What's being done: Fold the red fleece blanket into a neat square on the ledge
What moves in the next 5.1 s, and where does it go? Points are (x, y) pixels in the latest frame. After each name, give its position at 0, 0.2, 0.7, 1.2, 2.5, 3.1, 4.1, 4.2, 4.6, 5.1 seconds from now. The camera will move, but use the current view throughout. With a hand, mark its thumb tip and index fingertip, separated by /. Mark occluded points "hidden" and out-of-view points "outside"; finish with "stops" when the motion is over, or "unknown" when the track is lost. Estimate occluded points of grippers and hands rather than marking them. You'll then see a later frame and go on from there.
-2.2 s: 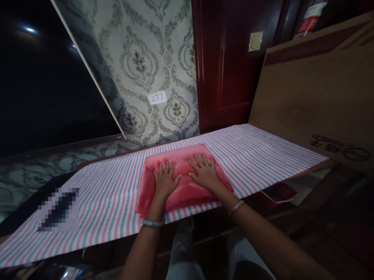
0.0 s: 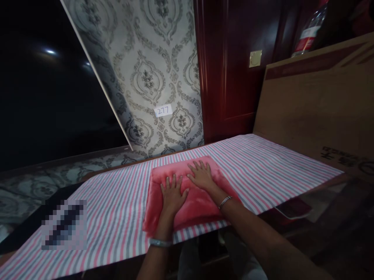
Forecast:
left hand: (186, 189)/(181, 177) (186, 188)/(180, 177) (181, 174)/(175, 166) (181, 175)/(176, 167) (172, 186)/(167, 177) (188, 200)/(183, 185) (155, 221)/(143, 211) (153, 219)/(147, 216) (154, 222)/(147, 213) (153, 215)/(151, 223)
right hand: (188, 174)/(188, 164) (188, 175)/(189, 165) (188, 175)/(189, 165) (193, 164)/(195, 158) (187, 183)/(186, 170) (199, 196)/(198, 180) (242, 203)/(236, 194) (241, 204)/(236, 195) (242, 202)/(236, 197) (235, 199)/(236, 195)

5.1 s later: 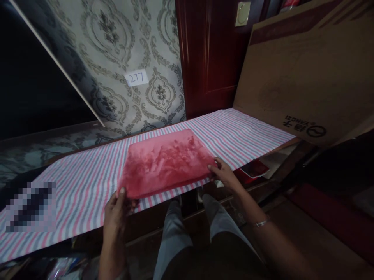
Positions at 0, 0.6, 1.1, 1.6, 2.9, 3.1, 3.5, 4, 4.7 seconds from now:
left hand: (127, 187)/(127, 195) (126, 193)/(124, 198) (181, 170)/(177, 156) (184, 170)/(183, 159) (185, 171)/(182, 158) (183, 173)/(181, 160) (125, 179)/(119, 174) (124, 183)/(126, 187) (127, 170)/(126, 177)
right hand: (207, 165)/(209, 162) (210, 167)/(210, 163) (212, 166)/(207, 161) (209, 164)/(201, 160) (214, 164)/(213, 164) (211, 165)/(212, 165) (205, 160)/(208, 160) (209, 162)/(211, 161) (206, 157)/(205, 157)

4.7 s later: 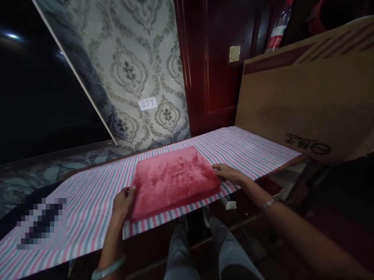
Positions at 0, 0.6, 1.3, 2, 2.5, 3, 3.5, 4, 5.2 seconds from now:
left hand: (135, 186)/(134, 193) (139, 174)/(139, 177) (143, 159)/(139, 163) (141, 160)/(139, 165) (142, 159)/(141, 165) unknown
right hand: (211, 174)/(210, 174) (200, 163)/(204, 164) (189, 153)/(191, 153) (192, 148)/(194, 152) (195, 153)/(195, 152) (212, 180)/(209, 178) (214, 183)/(209, 180) (215, 177)/(215, 177) (221, 186)/(221, 182)

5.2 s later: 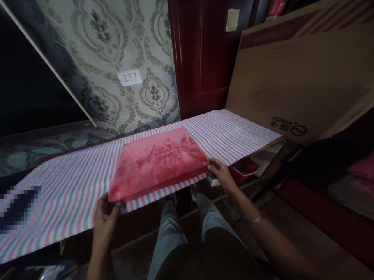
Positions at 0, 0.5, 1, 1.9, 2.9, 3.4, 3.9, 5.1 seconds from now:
left hand: (120, 200)/(113, 192) (118, 198)/(117, 198) (122, 197)/(117, 199) (118, 197)/(115, 203) (116, 186)/(116, 199) (115, 187)/(116, 198) (120, 189)/(115, 203) (145, 146)/(140, 143)
right hand: (207, 166)/(207, 163) (206, 166)/(205, 165) (203, 167)/(206, 167) (203, 164)/(208, 166) (205, 150)/(204, 162) (203, 154)/(204, 164) (197, 162)/(202, 165) (163, 138)/(165, 131)

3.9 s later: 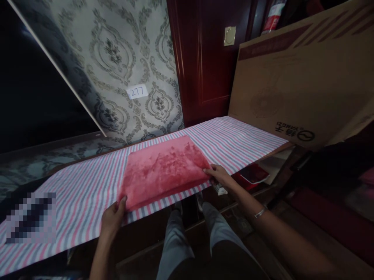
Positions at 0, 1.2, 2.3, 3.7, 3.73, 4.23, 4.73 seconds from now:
left hand: (126, 198)/(122, 211) (151, 155)/(146, 151) (149, 151)/(144, 148) (132, 188)/(131, 178) (130, 190)/(130, 180) (137, 209)/(136, 195) (131, 208)/(134, 192)
right hand: (201, 170)/(206, 173) (168, 147)/(169, 140) (173, 145)/(175, 143) (194, 163)/(192, 155) (195, 163)/(193, 155) (202, 186)/(196, 173) (208, 182)/(195, 170)

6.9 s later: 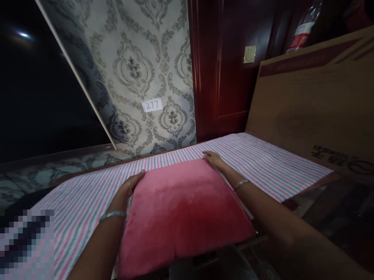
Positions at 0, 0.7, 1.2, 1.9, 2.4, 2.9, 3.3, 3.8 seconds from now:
left hand: (147, 172)/(148, 176) (146, 175)/(144, 178) (173, 177)/(169, 170) (166, 177)/(161, 171) (151, 179)/(150, 175) (151, 179)/(149, 175) (152, 181)/(147, 175) (145, 191)/(136, 189)
right hand: (204, 158)/(201, 155) (202, 161)/(202, 160) (184, 170)/(185, 167) (188, 169)/(190, 164) (195, 168)/(196, 163) (195, 168)/(196, 163) (196, 168)/(198, 160) (214, 177)/(215, 172)

